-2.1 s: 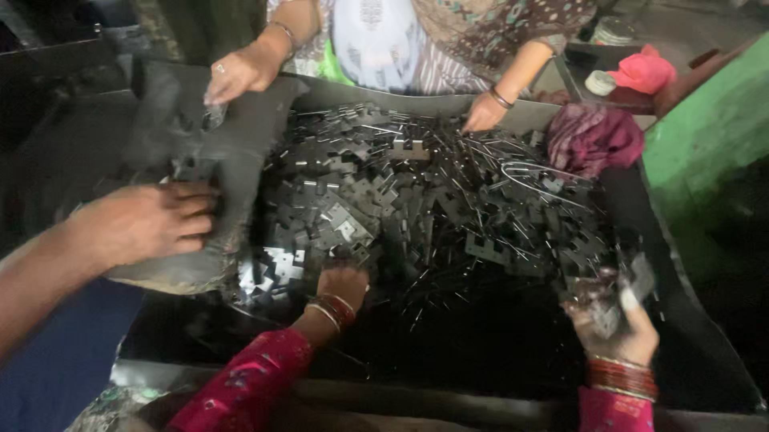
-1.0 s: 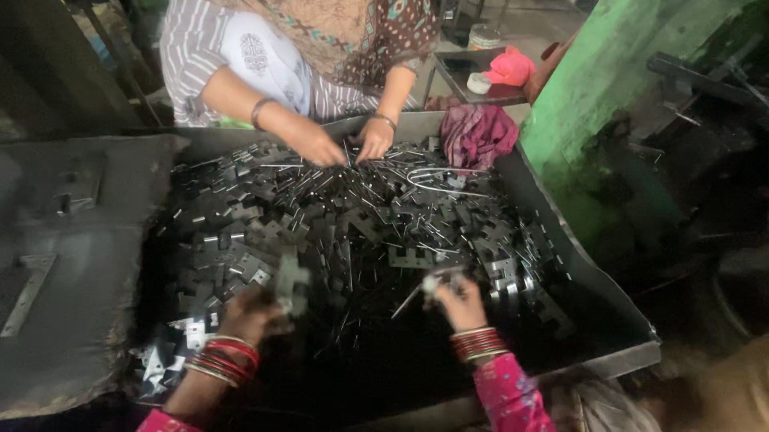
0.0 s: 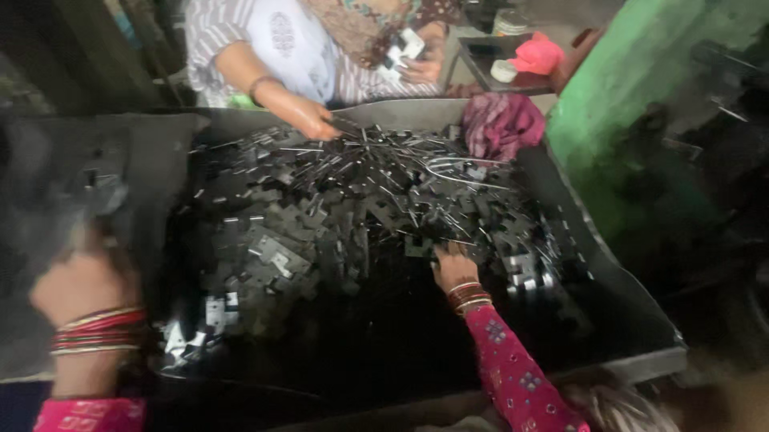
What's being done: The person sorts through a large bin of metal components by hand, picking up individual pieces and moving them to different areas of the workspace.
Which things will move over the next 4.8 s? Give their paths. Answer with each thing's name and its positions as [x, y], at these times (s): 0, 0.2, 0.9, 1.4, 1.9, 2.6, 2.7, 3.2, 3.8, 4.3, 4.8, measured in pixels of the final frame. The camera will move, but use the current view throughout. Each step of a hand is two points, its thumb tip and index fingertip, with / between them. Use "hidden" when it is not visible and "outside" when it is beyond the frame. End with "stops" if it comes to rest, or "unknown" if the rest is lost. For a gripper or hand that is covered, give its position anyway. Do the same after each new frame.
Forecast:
notched steel hinge leaf: [99, 238] [73, 252] [60, 261] hidden hidden hidden hidden hidden hidden hidden hidden
notched steel hinge leaf: [91, 235] [65, 250] [53, 268] [53, 268] hidden hidden hidden hidden hidden hidden hidden
notched steel hinge leaf: [424, 247] [435, 243] [408, 277] [373, 304] [403, 278] [71, 245] [60, 244] [57, 244] hidden hidden hidden
notched steel hinge leaf: hidden hidden [288, 263] [304, 283] [350, 289] [63, 242] [52, 242] [52, 245] hidden hidden hidden
notched steel hinge leaf: hidden hidden hidden hidden hidden [495, 247] [493, 246] [490, 218] [401, 278] [407, 292] [289, 286]
notched steel hinge leaf: hidden hidden hidden hidden hidden hidden hidden [249, 259] [283, 255] [344, 282] [237, 283]
left hand: [115, 252]/[93, 241] [47, 264]/[43, 263] [299, 289]/[300, 267] [314, 303]/[288, 268] [356, 307]/[355, 286] [73, 260]/[51, 246] [72, 251]/[37, 225] [270, 282]/[262, 274] [295, 254]/[299, 247] [344, 292]/[344, 283] [281, 279]/[277, 252]
right hand: [433, 265]/[436, 249] [438, 263]/[427, 245] [392, 289]/[398, 281] [387, 315]/[375, 301] [393, 282]/[385, 285] [478, 258]/[480, 254] [479, 254]/[480, 252] [504, 243]/[504, 222] [395, 283]/[391, 273] [411, 276]/[400, 280] [449, 272]/[449, 267]

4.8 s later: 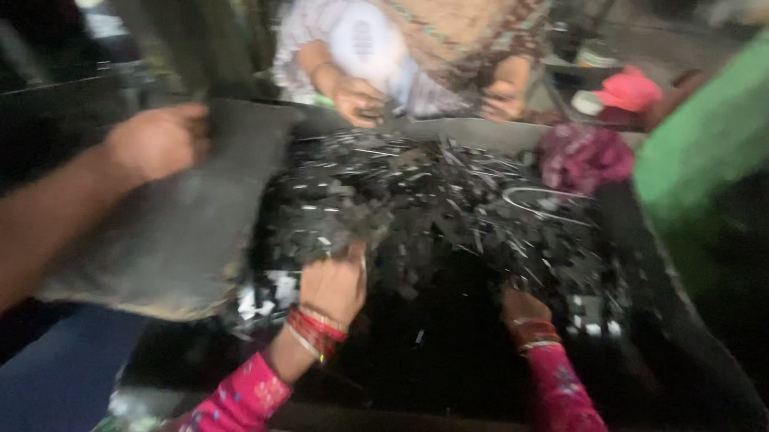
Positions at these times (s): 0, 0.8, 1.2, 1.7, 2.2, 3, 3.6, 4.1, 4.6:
notched steel hinge leaf: [358, 278] [153, 224] hidden hidden hidden hidden hidden hidden hidden
notched steel hinge leaf: [313, 265] [121, 225] hidden hidden hidden hidden hidden hidden hidden
notched steel hinge leaf: [519, 286] [549, 260] [520, 278] [488, 279] [411, 312] [181, 205] [175, 220] stops
notched steel hinge leaf: hidden [344, 264] [363, 272] [356, 229] [401, 315] [173, 205] [169, 221] stops
notched steel hinge leaf: hidden hidden hidden hidden hidden [602, 313] [611, 310] [402, 320] [400, 321]
notched steel hinge leaf: hidden hidden hidden hidden hidden hidden [321, 255] [347, 259] [356, 251]
left hand: [356, 269]/[356, 244] [359, 292]/[356, 285] [363, 293]/[362, 282] [326, 218]/[341, 209] [402, 318]/[399, 300] [181, 220]/[171, 211] [331, 279]/[331, 280] [332, 254]/[332, 235] [333, 255]/[329, 241]
right hand: [507, 297]/[507, 292] [554, 275]/[548, 256] [506, 278]/[502, 275] [469, 289]/[474, 282] [428, 296]/[413, 297] [570, 328]/[598, 320] [676, 296]/[599, 281] [407, 329]/[403, 314] [402, 325]/[401, 312]

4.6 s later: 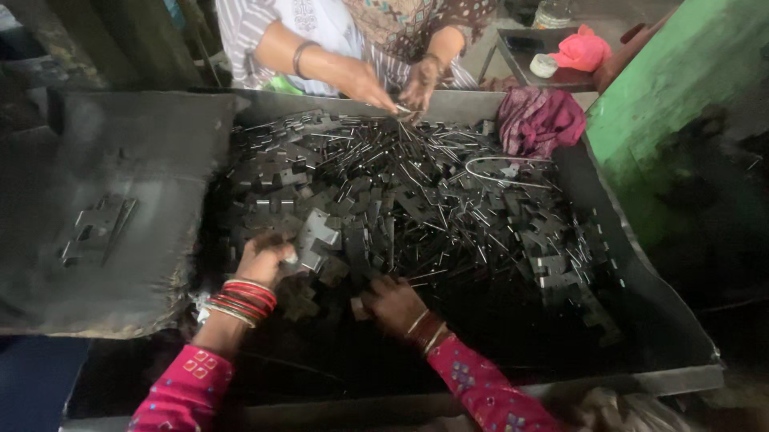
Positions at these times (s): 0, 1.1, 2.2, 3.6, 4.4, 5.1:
notched steel hinge leaf: [365, 305] [415, 262] hidden hidden hidden hidden
notched steel hinge leaf: hidden hidden [550, 252] [349, 300] [367, 274] [392, 273]
notched steel hinge leaf: hidden hidden [307, 253] [295, 241] [296, 237] [338, 258]
left hand: [288, 247]/[283, 232] [294, 250]/[297, 242] [329, 268]/[324, 246] [293, 236]/[298, 227] [291, 240]/[281, 228] [324, 285]/[320, 254]
right hand: [367, 309]/[365, 296] [397, 267]/[400, 256] [529, 254]/[561, 258] [358, 307]/[356, 298] [361, 291]/[364, 282] [395, 279]/[399, 263]

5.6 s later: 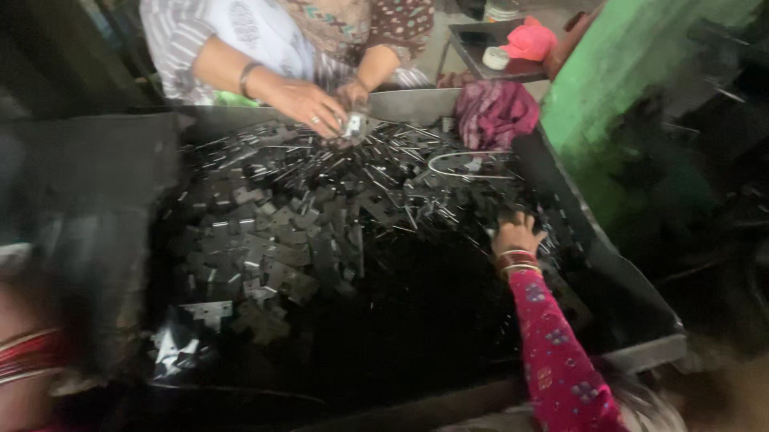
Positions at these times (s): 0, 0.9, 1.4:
notched steel hinge leaf: [517, 221] [436, 262] [424, 258]
notched steel hinge leaf: hidden [281, 260] [284, 237]
right hand: [496, 231]/[501, 217] [429, 248]/[427, 250] [407, 270]/[409, 261]

